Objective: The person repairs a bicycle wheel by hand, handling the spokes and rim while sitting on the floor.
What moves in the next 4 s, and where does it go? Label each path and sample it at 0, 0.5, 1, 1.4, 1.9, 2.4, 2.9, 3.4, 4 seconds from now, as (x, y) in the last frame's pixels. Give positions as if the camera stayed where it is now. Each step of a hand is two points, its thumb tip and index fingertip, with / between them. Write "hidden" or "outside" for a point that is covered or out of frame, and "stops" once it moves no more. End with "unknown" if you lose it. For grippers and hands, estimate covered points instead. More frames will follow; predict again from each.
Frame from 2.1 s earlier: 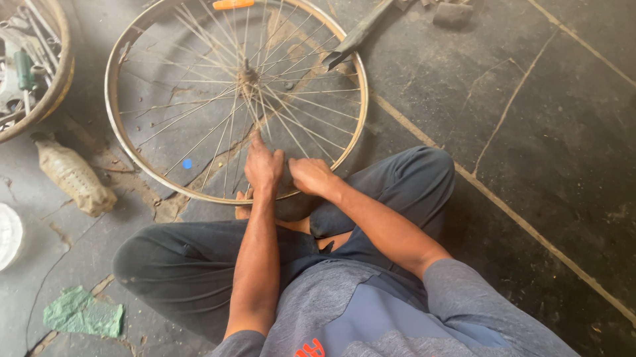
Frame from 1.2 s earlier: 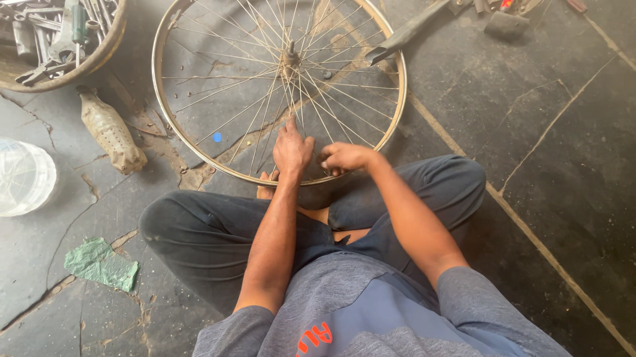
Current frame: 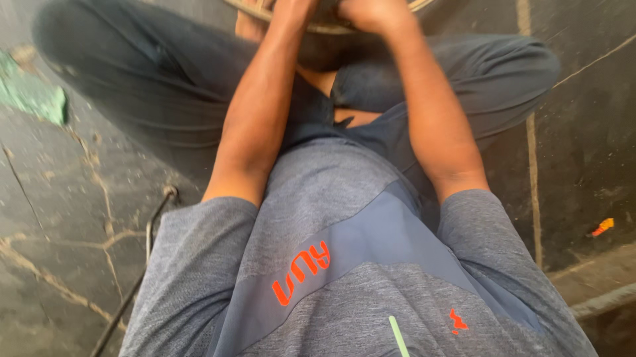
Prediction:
spoked bicycle wheel: (323, 27) (330, 46) outside outside outside outside outside stops
right hand: (341, 12)/(345, 11) (338, 30)/(340, 32) (352, 35)/(360, 30) (373, 54)/(369, 56) (376, 53)/(368, 50) (377, 54)/(367, 53) (378, 51)/(375, 49) (377, 51)/(379, 45) (375, 54)/(373, 51)

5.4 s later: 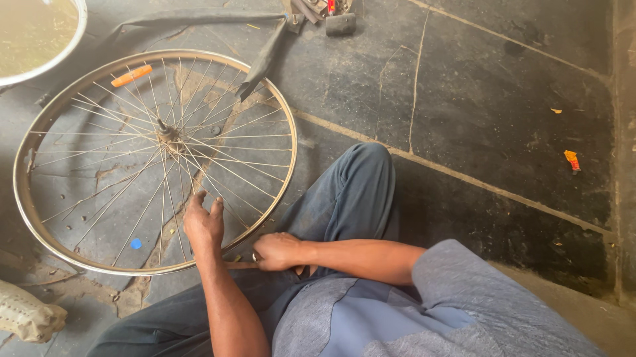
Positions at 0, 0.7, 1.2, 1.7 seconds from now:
small metal spoke wrench: (255, 257) (256, 213) (258, 202) (266, 196)
left hand: (219, 199)/(201, 192) (207, 206)/(178, 197) (202, 206)/(170, 201) (229, 191)/(189, 182)
right hand: (263, 261)/(265, 255) (256, 213)/(246, 210) (258, 197)/(254, 203) (268, 190)/(263, 189)

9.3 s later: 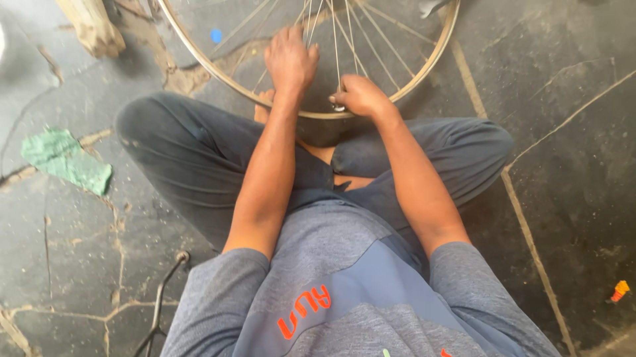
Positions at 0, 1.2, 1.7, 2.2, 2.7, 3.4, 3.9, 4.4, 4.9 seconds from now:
spoked bicycle wheel: (318, 35) outside outside outside outside outside outside stops
left hand: (316, 47)/(300, 26) (331, 50)/(327, 38) (324, 45)/(323, 35) (326, 46)/(325, 36) (328, 48)/(327, 37) stops
right hand: (335, 97)/(347, 89) (329, 101)/(337, 103) (323, 110)/(338, 108) (339, 100)/(343, 100) (346, 99)/(345, 94) (338, 100)/(346, 95) (336, 104)/(342, 98) (340, 100)/(338, 97) (337, 105)/(329, 97)

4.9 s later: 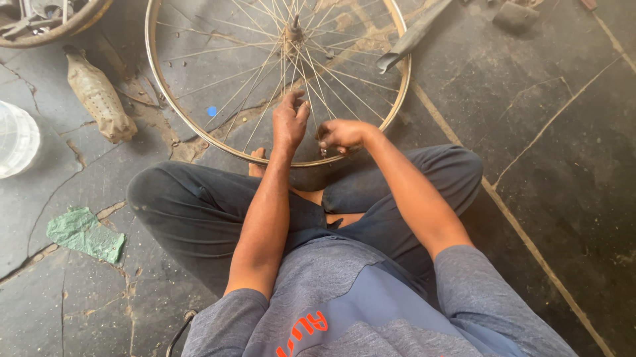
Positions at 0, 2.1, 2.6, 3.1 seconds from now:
spoked bicycle wheel: (289, 43) (305, 153) (299, 149) (293, 145)
left hand: (307, 103)/(302, 92) (388, 272)/(383, 259) (386, 302)/(382, 290) (380, 307)/(378, 295)
right hand: (322, 146)/(315, 140) (334, 141)/(330, 139) unknown

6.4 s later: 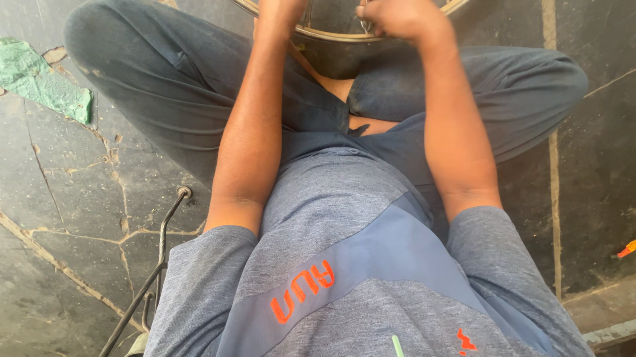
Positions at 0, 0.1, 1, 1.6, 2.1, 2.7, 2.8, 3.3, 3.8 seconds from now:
spoked bicycle wheel: (338, 22) (337, 22) (339, 16) outside outside outside outside outside outside
small metal spoke wrench: (365, 21) (368, 20) (351, 25) (346, 26) (360, 20) (357, 31) (352, 24) (347, 24) (346, 33)
right hand: (365, 11)/(369, 15) (370, 11)/(364, 16) (349, 21)/(360, 15) (346, 24)/outside (367, 12)/outside (349, 16)/outside (357, 11)/outside (342, 15)/outside (347, 17)/outside

